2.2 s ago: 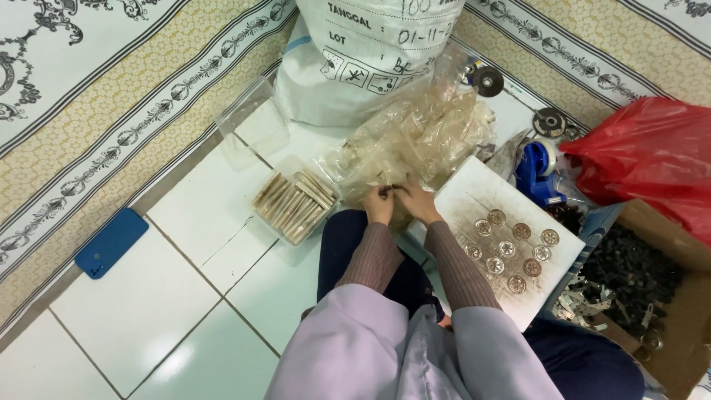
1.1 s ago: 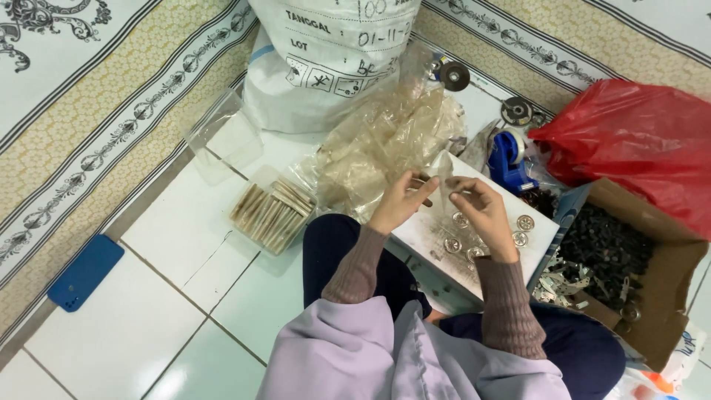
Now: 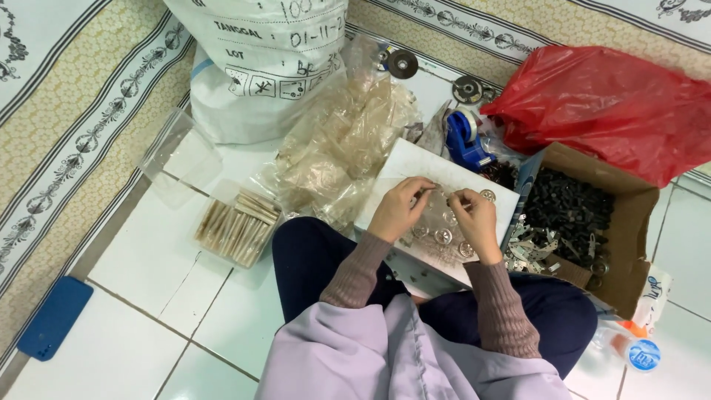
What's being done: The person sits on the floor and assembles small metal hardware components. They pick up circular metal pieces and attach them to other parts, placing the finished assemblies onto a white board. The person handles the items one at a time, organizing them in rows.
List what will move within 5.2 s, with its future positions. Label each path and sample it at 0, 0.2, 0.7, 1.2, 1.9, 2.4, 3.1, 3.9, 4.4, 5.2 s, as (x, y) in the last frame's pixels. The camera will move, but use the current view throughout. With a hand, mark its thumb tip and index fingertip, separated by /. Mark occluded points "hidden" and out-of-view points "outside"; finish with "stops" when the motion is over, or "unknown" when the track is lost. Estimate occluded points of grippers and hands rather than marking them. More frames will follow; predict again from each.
small clear plastic bag: (435, 213) (439, 214) (440, 215) (439, 209) (438, 209) (418, 196) (414, 193) (411, 194) (418, 194) (407, 164)
round silver metal disc: (420, 230) (420, 230) (420, 230) (420, 230) (420, 230) (420, 230) (420, 230) (420, 230) (423, 230) (444, 184)
left hand: (430, 191)/(435, 188) (434, 200)/(440, 193) (435, 207)/(438, 206) (430, 198)/(434, 195) (436, 202)/(434, 196) (403, 184)/(404, 174) (401, 185)/(398, 176) (400, 186)/(397, 177) (402, 182)/(408, 174) (383, 160)/(387, 155)
right hand: (451, 195)/(448, 200) (454, 187)/(441, 190) (440, 196)/(444, 199) (448, 192)/(449, 183) (447, 186)/(443, 176) (434, 218)/(436, 211) (427, 223)/(424, 215) (395, 230)/(406, 221) (422, 239)/(424, 223) (436, 185)/(435, 178)

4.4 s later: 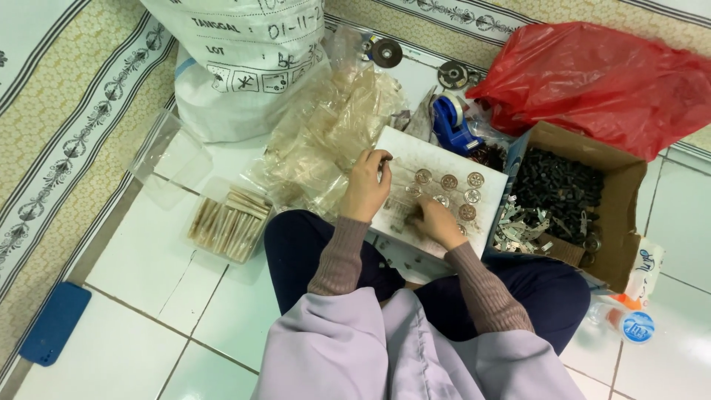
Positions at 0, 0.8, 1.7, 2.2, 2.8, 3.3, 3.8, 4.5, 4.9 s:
small clear plastic bag: (402, 178) (389, 148) (440, 187) (434, 177) (415, 155) (451, 167) (436, 152) (457, 186) (471, 186)
round silver metal disc: (413, 216) (429, 168) (473, 163) (435, 178) hidden hidden hidden hidden hidden
round silver metal disc: (413, 191) (413, 191) hidden hidden (419, 188) (478, 154) (486, 152) hidden hidden
round silver metal disc: (441, 202) (441, 202) (441, 202) (441, 202) (441, 202) (441, 202) (441, 202) (454, 204) (507, 170)
left hand: (386, 166)/(391, 159) (364, 145)/(368, 140) (429, 167)/(432, 164) (421, 159)/(427, 155) (390, 141)/(400, 139) (441, 157)/(446, 152) (417, 142)/(421, 138) (452, 163)/(457, 161) (468, 166)/(473, 163)
right hand: (413, 224)/(414, 209) (422, 169)/(421, 163) (471, 158)/(473, 152) (441, 164)/(444, 146) (415, 194)/(417, 183) (488, 158)/(485, 151) (486, 156)/(483, 147) (446, 209)/(452, 203) (508, 172)/(508, 166)

